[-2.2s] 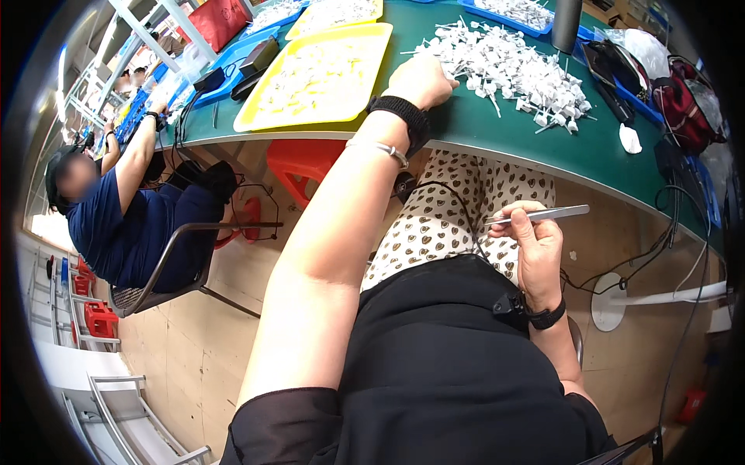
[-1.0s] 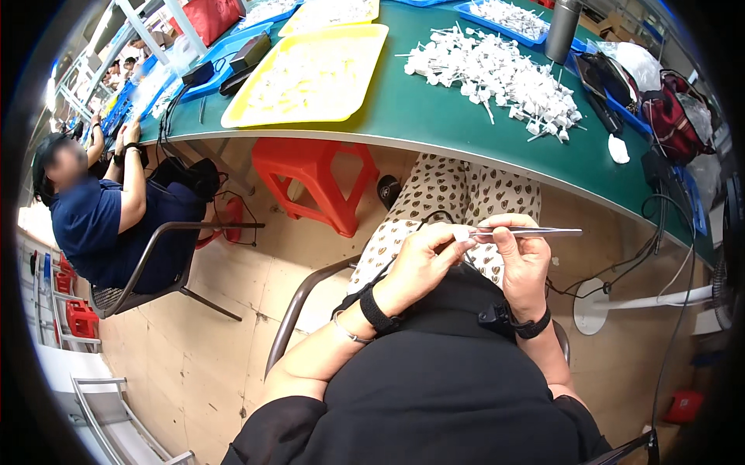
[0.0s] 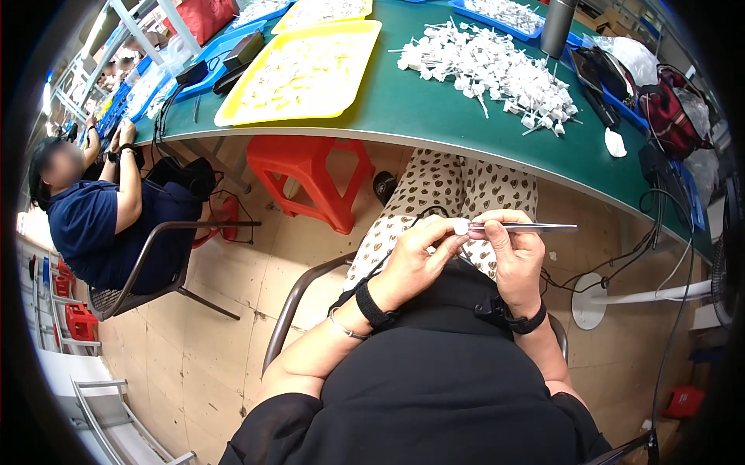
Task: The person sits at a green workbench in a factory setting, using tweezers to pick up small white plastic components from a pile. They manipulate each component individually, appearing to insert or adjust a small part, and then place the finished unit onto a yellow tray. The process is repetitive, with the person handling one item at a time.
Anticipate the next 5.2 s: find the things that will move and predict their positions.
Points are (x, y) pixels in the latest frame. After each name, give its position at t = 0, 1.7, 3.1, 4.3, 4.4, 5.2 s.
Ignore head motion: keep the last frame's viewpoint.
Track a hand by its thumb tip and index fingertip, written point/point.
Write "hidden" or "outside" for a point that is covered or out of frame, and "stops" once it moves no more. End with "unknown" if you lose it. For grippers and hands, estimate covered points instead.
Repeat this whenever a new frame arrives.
metal tweezers: (524, 228) (517, 233) (516, 235) (512, 242) (511, 242) (515, 236)
small white plastic component: (461, 227) (461, 237) stops
right hand: (488, 224)/(482, 217) (479, 227)/(477, 226) stops

